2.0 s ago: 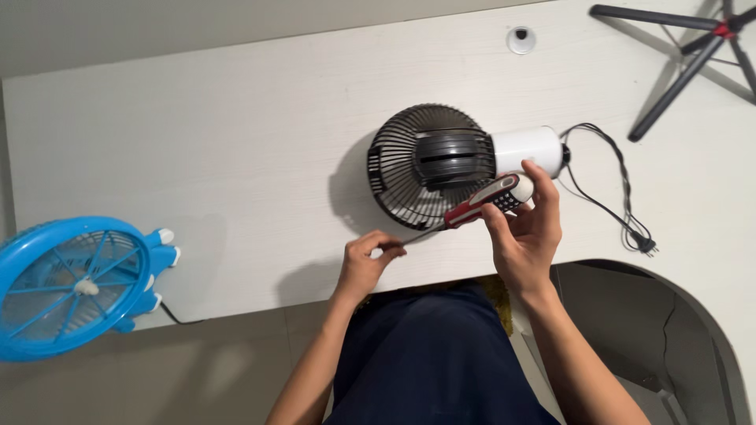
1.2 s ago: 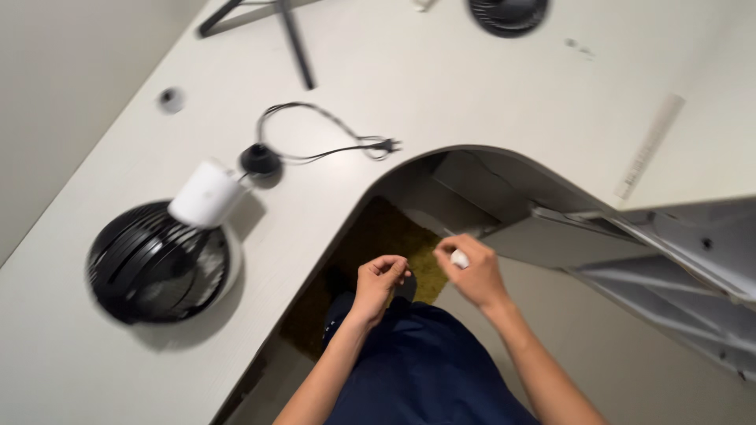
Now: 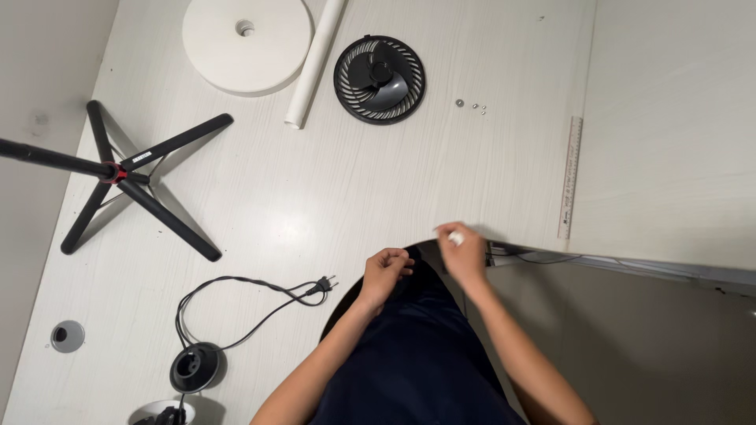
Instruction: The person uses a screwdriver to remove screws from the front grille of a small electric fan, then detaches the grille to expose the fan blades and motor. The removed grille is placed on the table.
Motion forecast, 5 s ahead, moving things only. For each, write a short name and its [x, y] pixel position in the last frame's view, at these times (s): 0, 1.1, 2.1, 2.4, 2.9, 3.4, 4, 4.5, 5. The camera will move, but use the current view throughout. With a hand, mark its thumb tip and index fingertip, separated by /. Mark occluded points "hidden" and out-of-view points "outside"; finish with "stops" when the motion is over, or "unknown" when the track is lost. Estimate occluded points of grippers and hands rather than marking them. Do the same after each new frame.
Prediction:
red and white screwdriver: [456, 238] [493, 163] [491, 167] [490, 166] [491, 172] [408, 202] [294, 398] outside outside
left hand: [404, 255]/[408, 257] [481, 145]/[481, 119] [478, 148]/[480, 124] [478, 150]/[480, 124] [470, 155]/[472, 140] [414, 256]/[393, 236] outside/[322, 421] outside outside
right hand: [442, 230]/[437, 230] [489, 121]/[486, 126] [488, 131]/[482, 127] [487, 129]/[481, 125] [491, 134]/[487, 130] [395, 156]/[390, 155] [257, 390]/[252, 373] outside outside

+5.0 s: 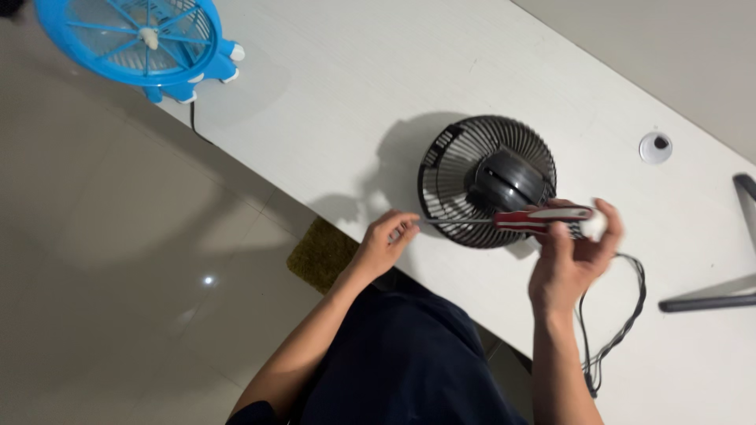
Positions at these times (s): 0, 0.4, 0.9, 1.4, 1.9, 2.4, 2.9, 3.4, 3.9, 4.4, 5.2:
red and white screwdriver: [526, 220] [630, 163] [588, 148] [542, 133] [504, 124] [509, 125] [491, 142] [496, 150] [508, 150] [511, 140] [513, 132]
black and white electric fan: [502, 187] [504, 190] [491, 216] stops
left hand: [416, 228]/[418, 219] [433, 149]/[429, 128] [411, 205]/[415, 174] [429, 186]/[427, 166] [494, 178]/[486, 135] [491, 174]/[478, 140] [485, 229]/[471, 173] [486, 222]/[472, 167] [494, 169]/[464, 146] [486, 179]/[469, 149] [518, 144]/[517, 101]
right hand: [561, 223]/[600, 204] [673, 173]/[721, 174] [610, 150]/[669, 145] [547, 136]/[587, 119] [489, 124]/[514, 107] [506, 121]/[517, 103] [500, 127]/[510, 104] [504, 136]/[507, 108] [514, 144]/[516, 121] [511, 147]/[515, 124] [521, 136]/[517, 113]

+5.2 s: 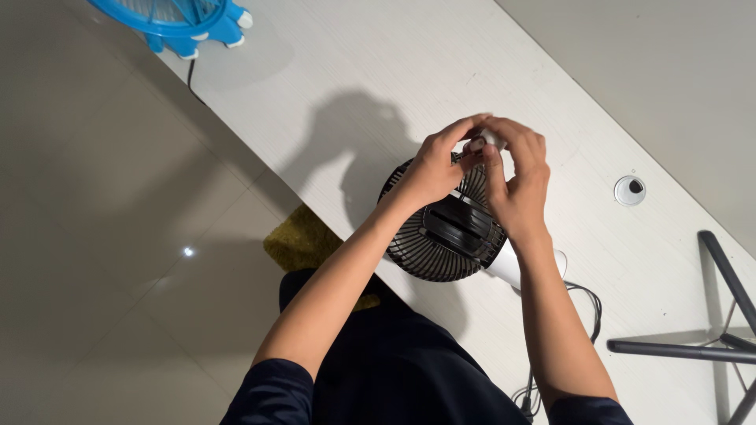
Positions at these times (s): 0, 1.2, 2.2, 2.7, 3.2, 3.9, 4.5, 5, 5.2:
red and white screwdriver: [482, 142] [479, 148] [485, 154] [472, 159] [471, 160] [478, 153] [475, 157] [475, 156] [468, 164]
left hand: [486, 156]/[491, 114] [485, 158]/[481, 135] [481, 169]/[503, 142] [464, 184]/[483, 168] [467, 182]/[491, 159] [462, 185]/[497, 152] [464, 177]/[487, 158] [464, 176]/[491, 157] [464, 186]/[488, 158]
right hand: [486, 145]/[485, 123] [465, 155]/[481, 129] [475, 154]/[492, 130] [454, 160]/[476, 138] [457, 165]/[486, 148] [480, 149]/[497, 140] [476, 158]/[491, 138] [476, 160]/[493, 134] [458, 162]/[486, 137]

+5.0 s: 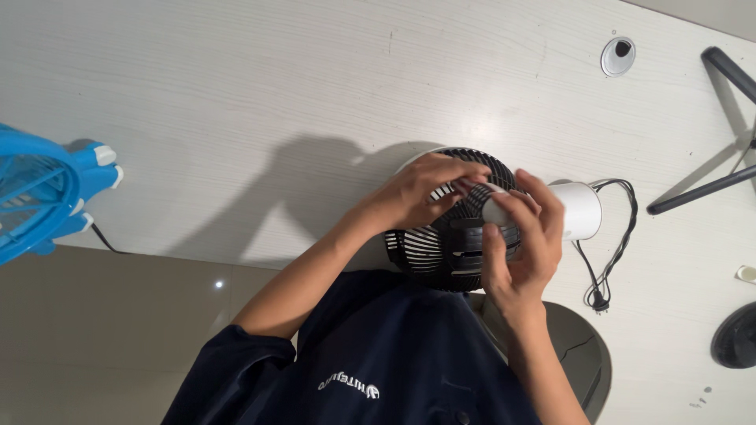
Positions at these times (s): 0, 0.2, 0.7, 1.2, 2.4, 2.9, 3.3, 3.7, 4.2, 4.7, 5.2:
red and white screwdriver: [477, 196] [472, 201] [473, 198] [472, 191] [476, 190] [469, 190] [472, 188] [468, 191] [473, 187] [471, 194] [489, 206]
left hand: [467, 199]/[488, 171] [472, 206]/[482, 166] [473, 203]/[483, 159] [465, 198]/[478, 162] [471, 199]/[485, 159] [460, 193]/[475, 165] [460, 184]/[469, 169] [453, 177]/[463, 155] [457, 178]/[462, 151] [454, 180]/[465, 149] [460, 190]/[472, 162]
right hand: [490, 221]/[501, 196] [468, 221]/[490, 194] [472, 219]/[495, 195] [466, 219]/[497, 187] [484, 206]/[493, 179] [472, 213]/[485, 181] [465, 219]/[489, 184] [474, 221]/[486, 188] [462, 213]/[478, 189] [468, 211]/[500, 187] [502, 232]/[527, 211]

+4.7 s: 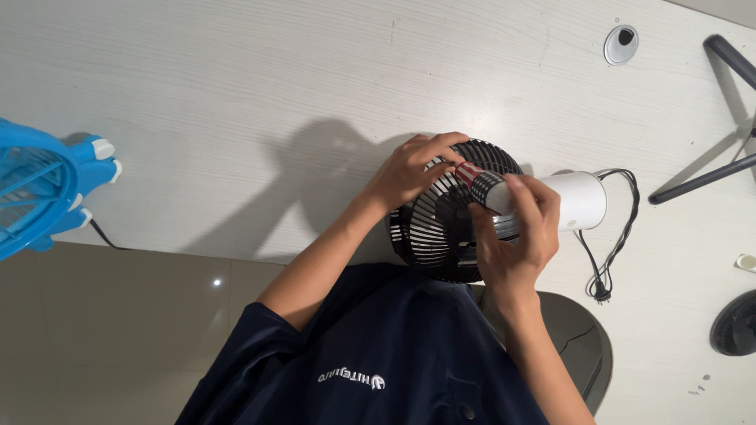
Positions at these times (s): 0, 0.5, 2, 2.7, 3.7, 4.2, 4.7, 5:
red and white screwdriver: [478, 183] [496, 195] [488, 170] [489, 152] [490, 173] [497, 171] [486, 166] [488, 159]
left hand: [460, 170]/[470, 139] [466, 179]/[478, 151] [472, 186]/[487, 147] [483, 160]/[473, 133] [481, 172]/[488, 150] [481, 179]/[487, 152] [478, 174]/[486, 146] [477, 162]/[474, 143]
right hand: [476, 200]/[510, 174] [511, 220]/[538, 198] [505, 188]/[503, 162] [488, 191]/[489, 164] [498, 202]/[509, 173] [505, 194]/[513, 168] [511, 195]/[503, 165] [497, 192]/[505, 166]

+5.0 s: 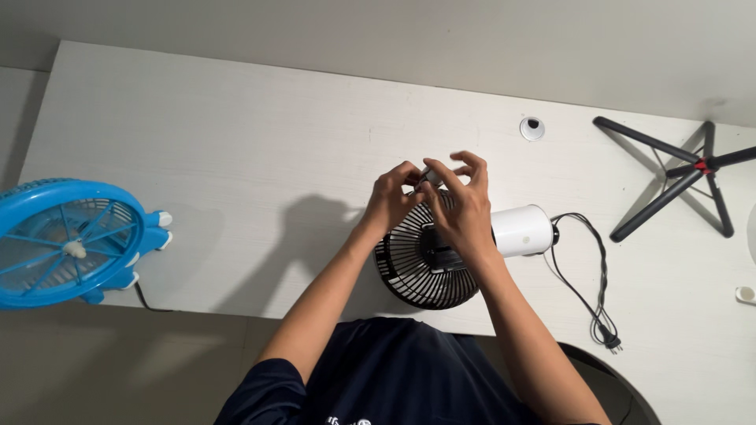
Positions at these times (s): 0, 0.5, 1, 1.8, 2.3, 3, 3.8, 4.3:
left hand: [429, 192]/[423, 178] [426, 194]/[428, 175] [432, 199]/[435, 162] [438, 205]/[429, 171] [427, 201]/[425, 176] [431, 205]/[429, 184] [404, 208]/[405, 202] [397, 215]/[405, 207]
right hand: [434, 191]/[429, 166] [436, 192]/[429, 166] [433, 184]/[434, 162] [418, 197]/[426, 170] [423, 197]/[425, 173] [430, 192]/[425, 168] [436, 198]/[441, 182] [431, 203]/[440, 196]

